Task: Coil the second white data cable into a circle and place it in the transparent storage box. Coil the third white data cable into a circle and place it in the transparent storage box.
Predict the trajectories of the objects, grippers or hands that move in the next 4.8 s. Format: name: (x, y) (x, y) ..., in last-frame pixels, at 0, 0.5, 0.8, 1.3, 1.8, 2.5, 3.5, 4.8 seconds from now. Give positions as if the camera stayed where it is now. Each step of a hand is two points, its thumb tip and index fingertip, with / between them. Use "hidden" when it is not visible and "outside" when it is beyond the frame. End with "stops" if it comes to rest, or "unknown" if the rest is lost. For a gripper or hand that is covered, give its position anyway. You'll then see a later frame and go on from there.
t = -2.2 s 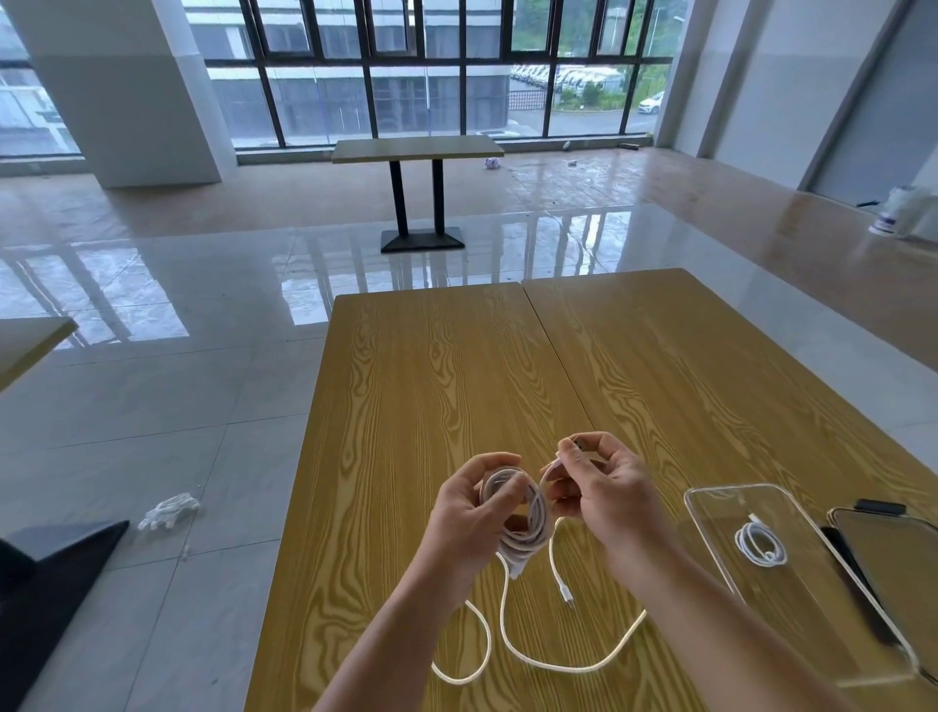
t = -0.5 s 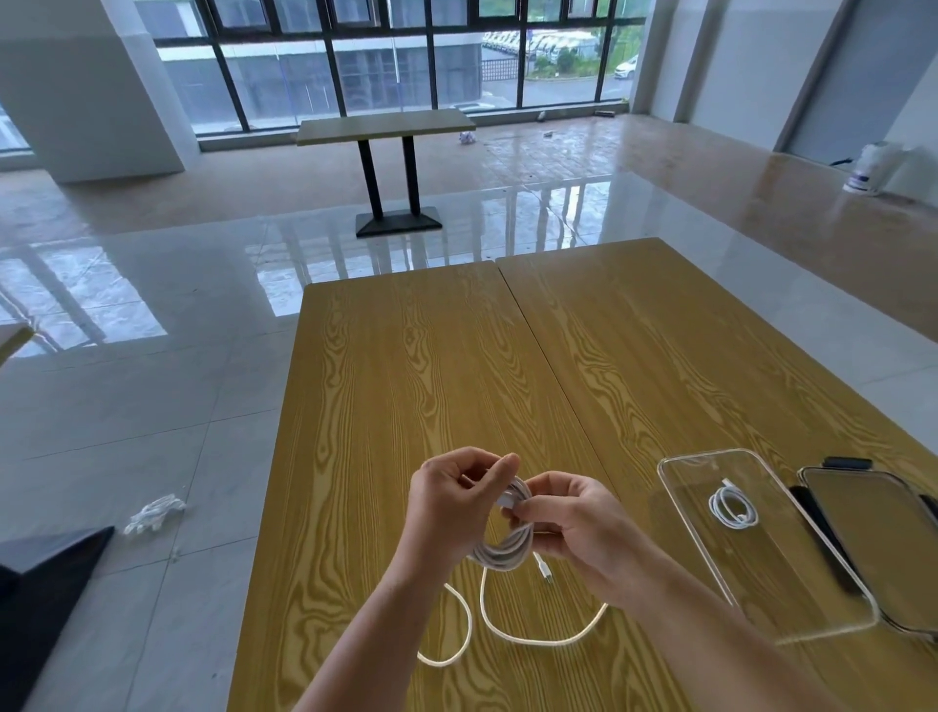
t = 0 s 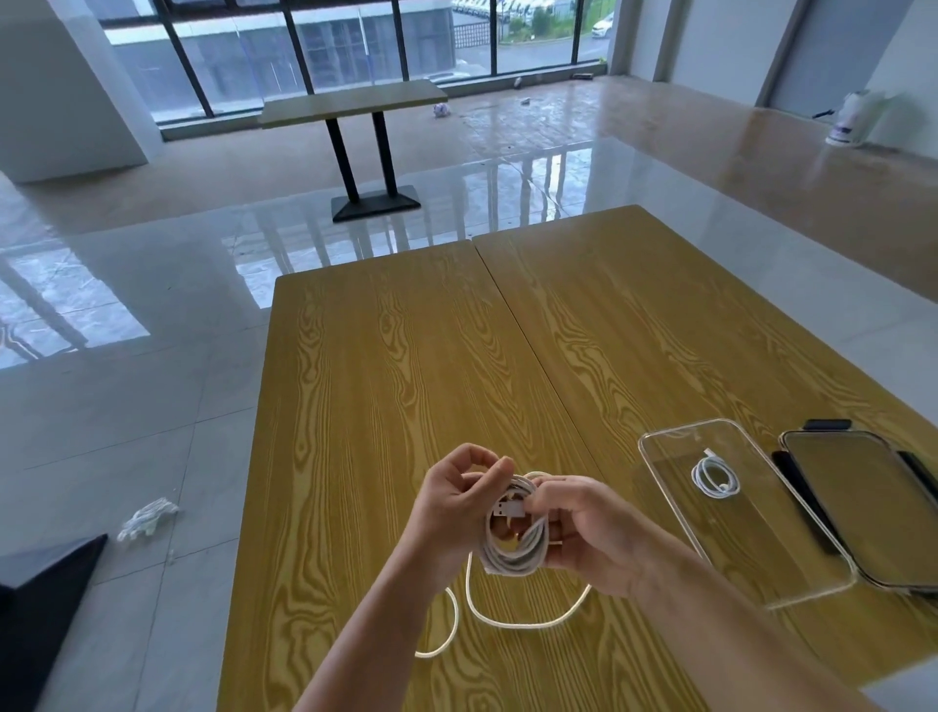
pinkish-white coiled data cable: (514, 529) (566, 500) (593, 492) (623, 489) (669, 487) (734, 527) (745, 532) (753, 524)
left hand: (514, 465)/(508, 475) (564, 484)/(546, 457) (598, 470)/(583, 458) (634, 453)/(636, 441) (683, 448)/(674, 439) (748, 497)/(749, 489) (733, 511)/(752, 508) (536, 501)/(549, 504)
right hand: (518, 510)/(497, 513) (573, 480)/(571, 469) (605, 471)/(603, 449) (661, 453)/(650, 452) (718, 483)/(714, 469) (776, 522)/(769, 518) (795, 512)/(767, 518) (718, 472)/(680, 478)

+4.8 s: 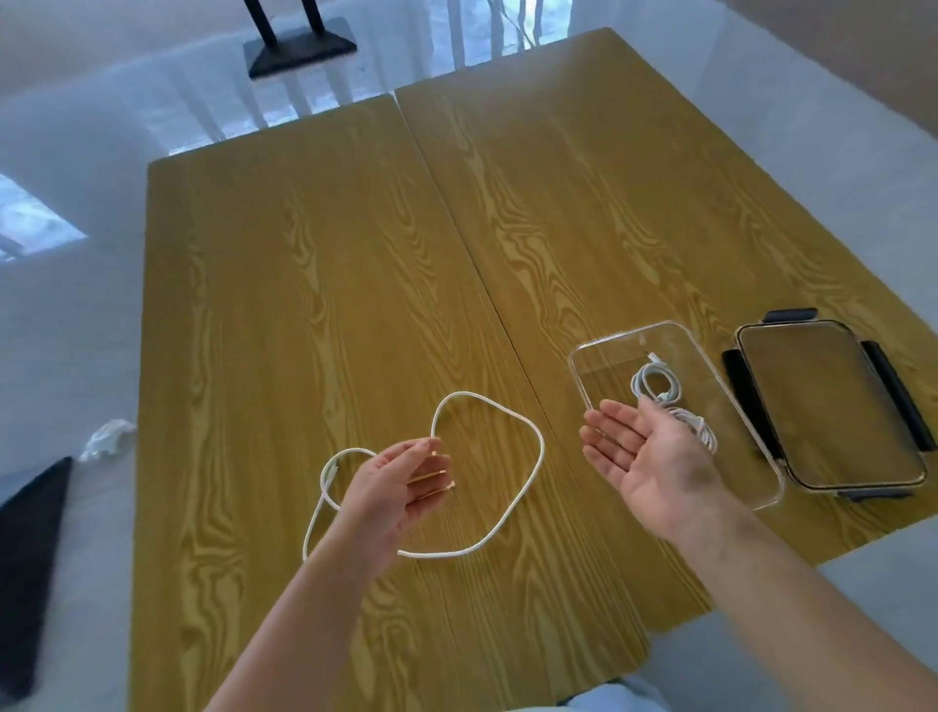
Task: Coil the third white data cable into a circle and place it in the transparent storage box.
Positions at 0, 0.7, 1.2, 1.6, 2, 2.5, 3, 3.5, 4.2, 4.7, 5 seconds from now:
cream-white data cable: (435, 553) (435, 553) (432, 538) (434, 529) (434, 502) (430, 478) (395, 442) (321, 528) (298, 438) (343, 425) (326, 337)
left hand: (427, 448)/(443, 448) (283, 552)/(285, 548) (303, 541)/(297, 540) (299, 538)/(302, 546) (290, 554)/(291, 558) (210, 540)/(212, 523) (134, 483)/(139, 461) (118, 418)/(112, 396) (44, 379)/(74, 376) (95, 364)/(151, 366) (147, 346)/(226, 364)
right hand: (639, 401)/(596, 408) (437, 437)/(424, 455) (381, 492)/(388, 488) (375, 462)/(383, 463) (383, 443)/(382, 445) (411, 445)/(398, 435) (403, 445)/(405, 423) (172, 591)/(172, 563) (159, 545)/(167, 563) (135, 581)/(150, 603) (137, 380)/(162, 405)

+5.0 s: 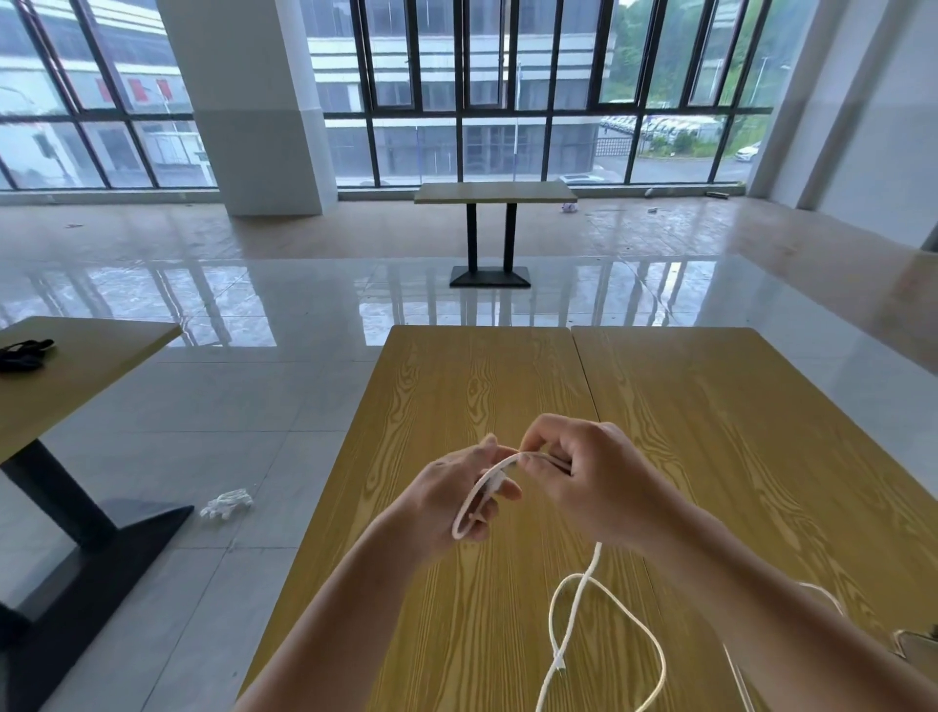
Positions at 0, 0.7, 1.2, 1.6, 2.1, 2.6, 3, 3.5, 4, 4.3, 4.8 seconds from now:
cream-white data cable: (528, 477) (544, 454) (507, 462) (494, 485) (468, 505) (447, 541) (482, 503) (490, 492) (496, 499) (505, 504) (512, 506)
left hand: (494, 440)/(525, 465) (474, 459)/(513, 480) (437, 428)/(470, 417) (433, 426)/(464, 413) (358, 431)/(382, 424) (394, 415)/(425, 414) (463, 420)/(496, 435) (486, 425)/(526, 444) (500, 424)/(543, 437) (518, 436)/(560, 460) (549, 481)/(547, 448)
right hand: (520, 454)/(526, 471) (565, 452)/(545, 438) (535, 475)/(511, 462) (520, 498)/(498, 497) (533, 542)/(511, 538) (516, 547)/(504, 560) (521, 489)/(525, 503) (529, 455)/(525, 472) (506, 454)/(496, 452) (505, 463)/(516, 491) (520, 484)/(514, 499)

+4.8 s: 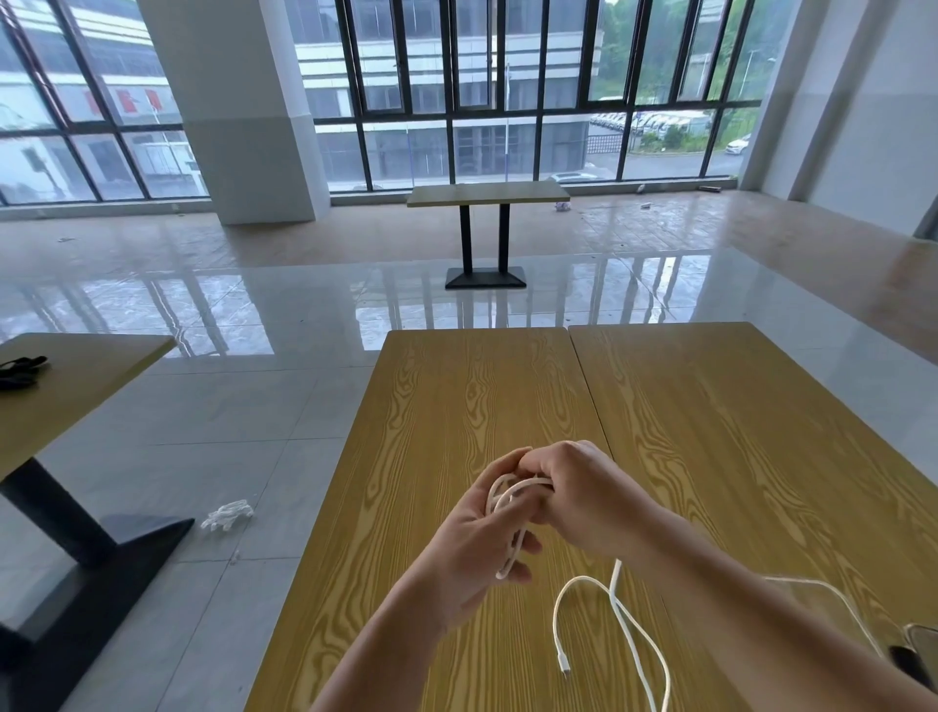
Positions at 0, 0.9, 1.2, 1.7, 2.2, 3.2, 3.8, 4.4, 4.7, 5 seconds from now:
cream-white data cable: (513, 517) (495, 500) (504, 504) (462, 495) (446, 501) (420, 492) (469, 486) (496, 494) (465, 485) (469, 471)
left hand: (550, 491)/(547, 457) (476, 449)/(515, 458) (479, 456)/(521, 469) (426, 452)/(463, 451) (414, 433)/(447, 431) (356, 441)/(375, 427) (463, 423)/(515, 441) (503, 448)/(537, 459) (458, 439)/(495, 444) (453, 429)/(479, 421)
right hand: (521, 494)/(515, 509) (525, 484)/(494, 480) (511, 481)/(507, 481) (508, 520)/(481, 482) (511, 541)/(491, 539) (528, 547)/(509, 544) (523, 459)/(519, 480) (532, 446)/(526, 461) (562, 439)/(548, 438) (537, 471)/(513, 464)

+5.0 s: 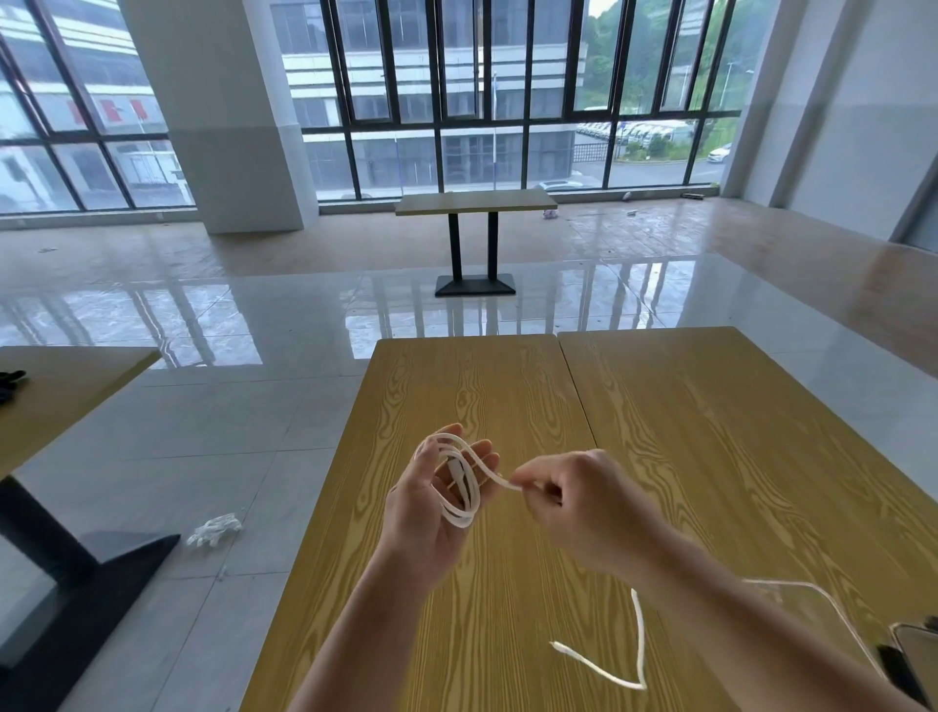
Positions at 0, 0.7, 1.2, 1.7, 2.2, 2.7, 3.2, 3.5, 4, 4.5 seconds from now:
cream-white data cable: (459, 482) (399, 478) (459, 496) (497, 521) (460, 503) (477, 482) (429, 482) (475, 488) (499, 531) (455, 527)
left hand: (442, 440)/(469, 431) (356, 435)/(383, 436) (445, 422)/(487, 440) (538, 488)/(549, 499) (471, 455)/(498, 460) (462, 437)/(489, 426) (410, 433)/(432, 427) (470, 429)/(504, 439) (520, 451)/(557, 507) (477, 476)/(506, 493)
right hand: (526, 481)/(503, 474) (520, 521)/(503, 525) (505, 471)/(492, 483) (528, 449)/(523, 464) (565, 447)/(554, 448) (518, 484)/(513, 504) (515, 512)/(500, 518) (503, 482)/(487, 489) (504, 474)/(516, 482) (548, 459)/(547, 471)

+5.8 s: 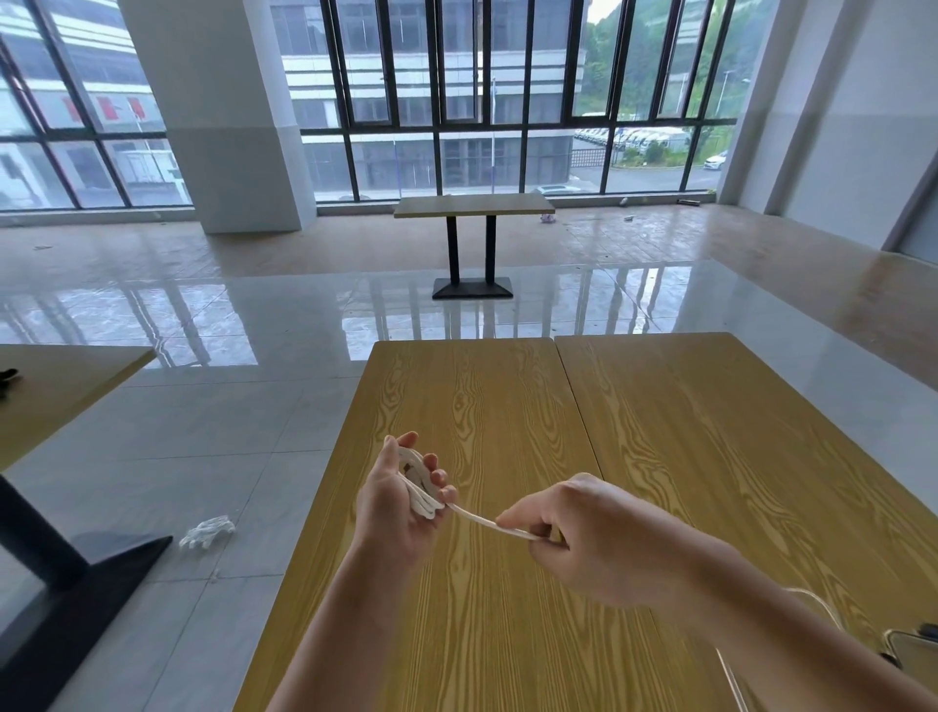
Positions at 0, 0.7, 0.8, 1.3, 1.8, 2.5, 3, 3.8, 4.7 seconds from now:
cream-white data cable: (421, 487) (499, 525) (509, 535) (520, 551) (511, 532) (520, 533) (501, 503) (509, 495) (501, 503)
left hand: (395, 441)/(425, 439) (496, 444)/(549, 485) (497, 444)/(567, 487) (558, 528)/(582, 484) (539, 498)/(556, 448) (527, 487)/(552, 463) (498, 464)/(519, 451) (505, 470)/(522, 450) (487, 472)/(503, 465)
right hand: (530, 526)/(488, 514) (497, 488)/(503, 487) (500, 481)/(511, 481) (524, 484)/(519, 482) (525, 511)/(510, 495) (518, 485)/(516, 479) (504, 487)/(519, 488) (505, 490)/(525, 499) (542, 484)/(558, 486)

